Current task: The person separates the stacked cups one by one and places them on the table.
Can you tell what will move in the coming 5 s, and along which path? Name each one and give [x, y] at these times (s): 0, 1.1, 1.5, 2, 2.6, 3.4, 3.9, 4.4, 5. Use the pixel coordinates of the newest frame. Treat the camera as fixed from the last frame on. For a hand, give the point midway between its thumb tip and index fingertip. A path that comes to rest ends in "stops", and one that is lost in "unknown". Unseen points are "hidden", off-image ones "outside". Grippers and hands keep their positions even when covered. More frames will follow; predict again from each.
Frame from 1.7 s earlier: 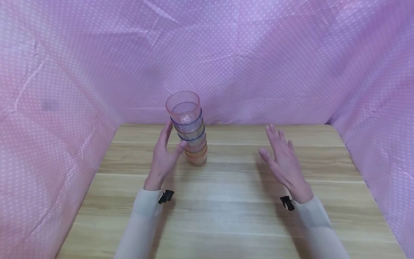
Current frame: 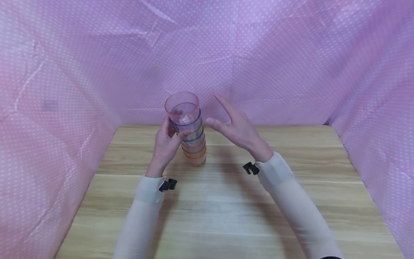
translucent pink cup: [183, 108] [183, 108] [183, 109] [183, 106] [191, 91] [237, 122] [234, 140] [233, 147] [233, 149]
right hand: [208, 105] [184, 105] [182, 107] [182, 105] [194, 88] [239, 122] [232, 141] [232, 146] [232, 149]

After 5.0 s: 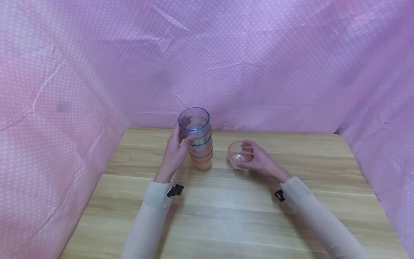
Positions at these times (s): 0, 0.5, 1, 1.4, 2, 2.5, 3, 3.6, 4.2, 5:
right hand: [239, 155] [245, 141] [235, 126] [215, 117] [201, 118] [201, 119] [200, 119] [197, 119] stops

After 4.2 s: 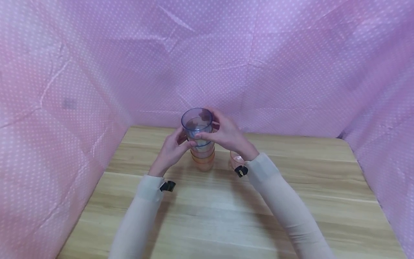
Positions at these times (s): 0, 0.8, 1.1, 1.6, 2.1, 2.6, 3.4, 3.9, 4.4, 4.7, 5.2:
translucent blue cup: [197, 124] [197, 123] [198, 123] [199, 122] [200, 118] [208, 112] [233, 116] [248, 121] [258, 129] [266, 134] [273, 142]
right hand: [197, 122] [197, 121] [196, 122] [196, 121] [199, 116] [207, 108] [233, 112] [246, 119] [259, 128] [266, 132] [272, 142]

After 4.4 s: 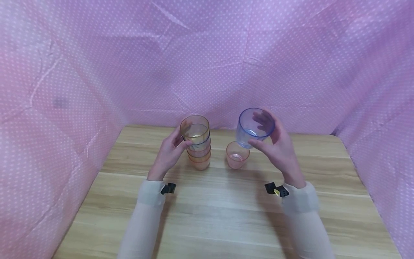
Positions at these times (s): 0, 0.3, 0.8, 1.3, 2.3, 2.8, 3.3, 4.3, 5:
translucent blue cup: [254, 127] [263, 132] [273, 141] [271, 147] [267, 153] [266, 155] [265, 156] stops
right hand: [255, 126] [262, 130] [268, 140] [269, 147] [265, 152] [265, 153] [265, 155] [277, 142] [266, 141]

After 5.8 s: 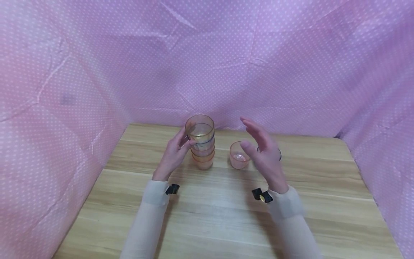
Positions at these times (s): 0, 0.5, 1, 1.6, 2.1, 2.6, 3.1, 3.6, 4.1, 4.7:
left hand: [190, 131] [191, 131] [191, 131] [191, 131] [190, 132] [193, 135] [195, 137] stops
right hand: [241, 131] [221, 128] [210, 126] [206, 126] [205, 126] [205, 127] [202, 126] [201, 129] stops

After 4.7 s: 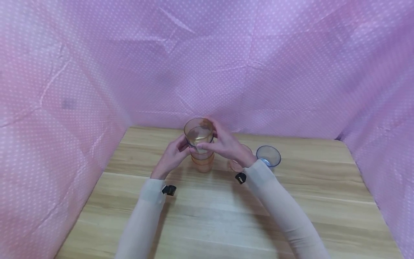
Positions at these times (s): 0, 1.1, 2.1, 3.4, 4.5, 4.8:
translucent yellow cup: [199, 132] [200, 132] [204, 124] [255, 131] [305, 146] [306, 150]
right hand: [198, 131] [198, 131] [202, 122] [256, 130] [309, 146] [309, 149]

